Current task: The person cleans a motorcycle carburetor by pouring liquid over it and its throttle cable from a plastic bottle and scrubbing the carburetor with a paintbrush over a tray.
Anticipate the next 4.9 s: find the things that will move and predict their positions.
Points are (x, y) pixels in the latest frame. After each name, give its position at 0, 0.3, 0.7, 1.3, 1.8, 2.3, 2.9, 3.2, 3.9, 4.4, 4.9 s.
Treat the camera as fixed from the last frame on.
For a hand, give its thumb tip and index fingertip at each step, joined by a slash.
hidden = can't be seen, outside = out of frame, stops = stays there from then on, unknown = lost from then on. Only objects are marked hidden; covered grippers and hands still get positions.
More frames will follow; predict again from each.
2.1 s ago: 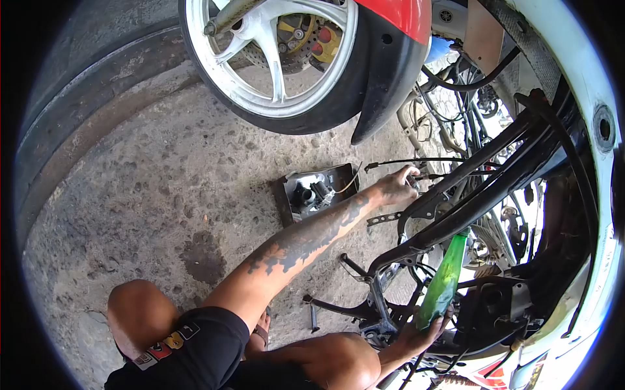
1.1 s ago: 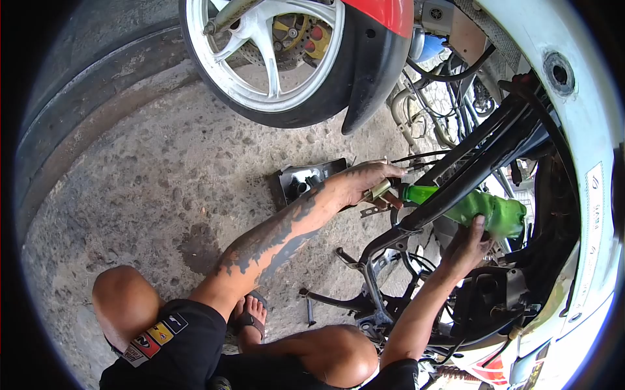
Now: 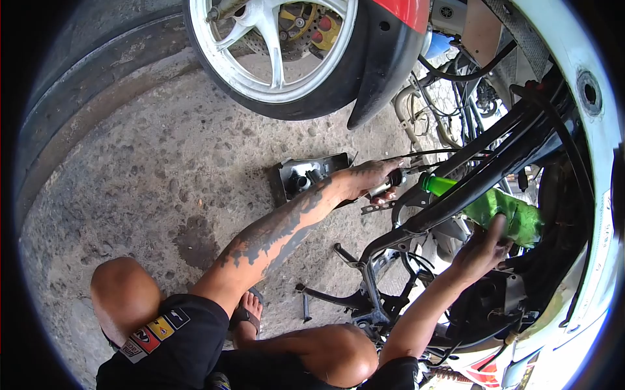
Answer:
green plastic bottle: (488, 208) (488, 211) (489, 214) (485, 211) (479, 212) (482, 212) (484, 215) (485, 220) (488, 231) (484, 226) (479, 217)
throttle cable with metal slide: (385, 184) (385, 184) (391, 182) (385, 180) (385, 184) (389, 180) (385, 180) (389, 170) (390, 168) (384, 181) (385, 179)
left hand: (403, 160)/(403, 188) (405, 163)/(398, 184) (409, 169)/(397, 180) (402, 155)/(395, 185) (393, 176)/(396, 190) (380, 195)/(388, 179) (388, 189)/(389, 184) (398, 172)/(389, 175) (400, 185)/(386, 169) (391, 171)/(391, 181) (384, 171)/(384, 178)
right hand: (502, 217)/(512, 214) (501, 223)/(512, 219) (505, 226)/(513, 223) (500, 224)/(513, 216) (491, 223)/(503, 216) (490, 223)/(505, 219) (491, 226)/(507, 222) (487, 236)/(512, 233) (491, 257)/(515, 243) (493, 248)/(510, 234) (491, 231)/(503, 222)

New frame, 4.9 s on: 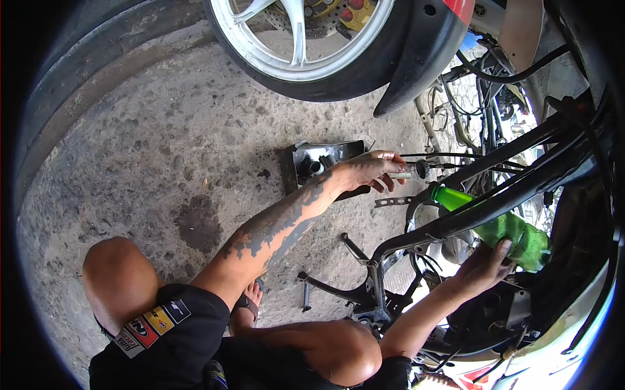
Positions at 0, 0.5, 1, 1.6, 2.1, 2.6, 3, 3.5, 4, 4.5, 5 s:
green plastic bottle: (498, 227) (502, 225) (505, 226) (500, 228) (497, 224) (497, 223) (499, 226) (487, 217) (472, 213) (495, 228) (495, 221)
throttle cable with metal slide: (405, 174) (421, 177) (415, 174) (405, 176) (405, 174) (407, 168) (411, 174) (405, 174) stops
left hand: (405, 166)/(405, 173) (428, 196)/(426, 160) (431, 163)/(413, 184) (427, 158)/(414, 185) (415, 160)/(411, 185) (401, 155)/(404, 163) (413, 169)/(416, 173) (401, 161)/(403, 177) (381, 164)/(384, 165) (396, 180)/(398, 179) (390, 180)/(390, 177)
right hand: (509, 244)/(520, 235) (516, 242)/(517, 231) (518, 244)/(519, 234) (517, 244)/(519, 235) (512, 239)/(517, 227) (509, 238)/(513, 226) (510, 236)/(515, 232) (500, 230)/(508, 227) (484, 228)/(484, 217) (508, 242)/(505, 232) (508, 233)/(512, 230)

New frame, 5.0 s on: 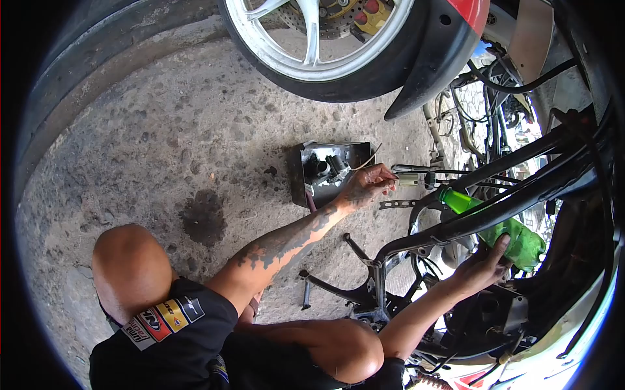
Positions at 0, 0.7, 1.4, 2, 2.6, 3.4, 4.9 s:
left hand: (397, 183)/(397, 180) (407, 172)/(403, 177) (407, 169)/(411, 170) (404, 166)/(412, 176) (403, 165)/(408, 183) (423, 181)/(417, 167) (418, 172)/(414, 174)

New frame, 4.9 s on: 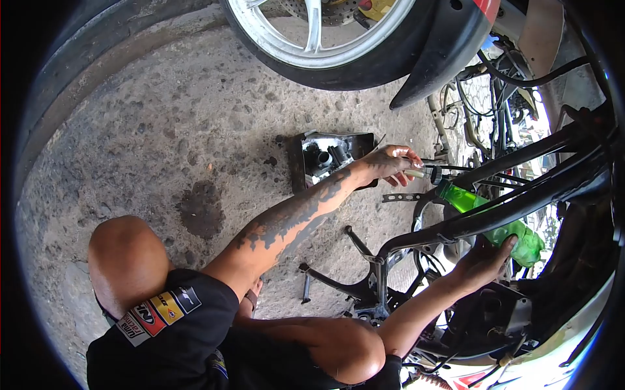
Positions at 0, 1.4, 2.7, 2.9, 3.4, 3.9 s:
green plastic bottle: (494, 221) (406, 310) (286, 250) (288, 238) (314, 230) (309, 219)
throttle cable with metal slide: (417, 173) (429, 188) stops
black cut-open jug tray: (333, 162) (344, 171) (240, 190) stops
grey metal carburetor with hose: (331, 157) (331, 157) (331, 157) (331, 157) (224, 165) (209, 167)
left hand: (424, 165)/(419, 167) (313, 179)/(285, 180) (138, 182)/(129, 185) (183, 199)/(180, 173) (221, 199)/(218, 148) (222, 172)/(218, 149)
right hand: (513, 241)/(510, 232) (404, 338)/(415, 309) (311, 269)/(301, 243) (307, 255)/(302, 236) (312, 238)/(332, 223) (310, 223)/(327, 209)

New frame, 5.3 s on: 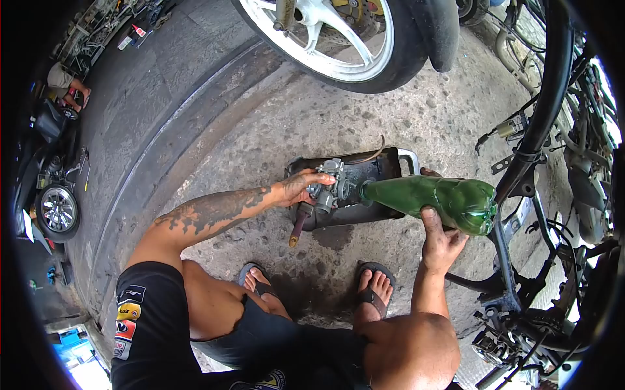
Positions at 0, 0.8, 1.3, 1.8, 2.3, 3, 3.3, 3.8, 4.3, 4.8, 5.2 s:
green plastic bottle: (433, 200) (430, 203) (432, 207) (432, 194) (445, 188) (415, 162) (419, 164) (426, 176) (372, 133) (375, 185) (382, 164)
grey metal carburetor with hose: (330, 185) (332, 182) (330, 183) (327, 189) (336, 186) (335, 193) (332, 190) (330, 187) (313, 181) (304, 179) (300, 179)
left hand: (331, 177)/(333, 178) (340, 185)/(331, 160) (335, 171)/(329, 165) (334, 171)/(329, 165) (344, 206)/(342, 170) (334, 159)/(332, 167) (325, 156)/(325, 157) (322, 145)/(326, 160) (305, 145)/(321, 167) (287, 144)/(302, 154) (282, 143)/(299, 157)
right hand: (421, 207)/(448, 182) (417, 214)/(448, 183) (418, 223)/(453, 187) (418, 206)/(447, 182) (433, 197)/(465, 170) (399, 179)/(424, 149) (404, 177)/(432, 151) (413, 186)/(433, 160) (367, 133)/(393, 103) (379, 199)/(375, 161) (371, 177)/(361, 165)

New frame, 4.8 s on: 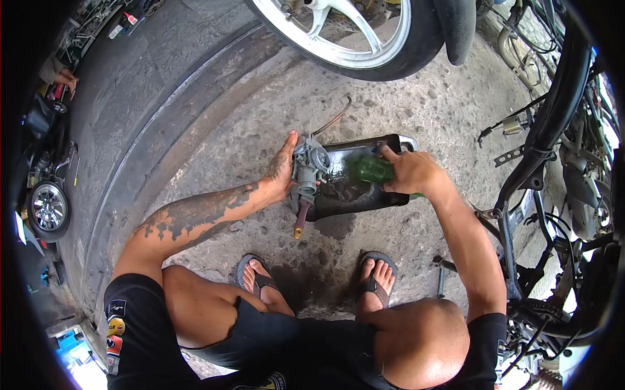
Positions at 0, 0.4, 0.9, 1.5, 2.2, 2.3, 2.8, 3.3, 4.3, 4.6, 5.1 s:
green plastic bottle: (381, 174) (386, 152) (385, 147) stops
grey metal carburetor with hose: (310, 167) (306, 166) (306, 165) (316, 173) (318, 178) (319, 179) (314, 171) (312, 172) (321, 176) (324, 172) (319, 166)
paintbrush with purple handle: (302, 216) (302, 216) (315, 213) (390, 185) (368, 180) (373, 174) (369, 179) (382, 183) (363, 185) (361, 181) (361, 188)
left hand: (294, 129)/(307, 140) (289, 128)/(305, 144) (294, 130)/(308, 144) (307, 139)/(320, 155) (318, 152)/(317, 153) (322, 152)/(320, 153) (317, 136)/(321, 151) (324, 135)/(317, 151) (331, 152)/(315, 150) (333, 147)/(317, 144) (321, 140)/(309, 141)
right hand: (388, 188)/(383, 150) (377, 166)/(367, 153) (315, 222)/(312, 209) (384, 183)/(384, 178) (365, 183)/(367, 178) (371, 176)/(373, 173) (369, 184)/(370, 180) (379, 186)/(380, 183) (365, 186)/(367, 174) (361, 184)/(363, 177) (359, 190)/(360, 181)

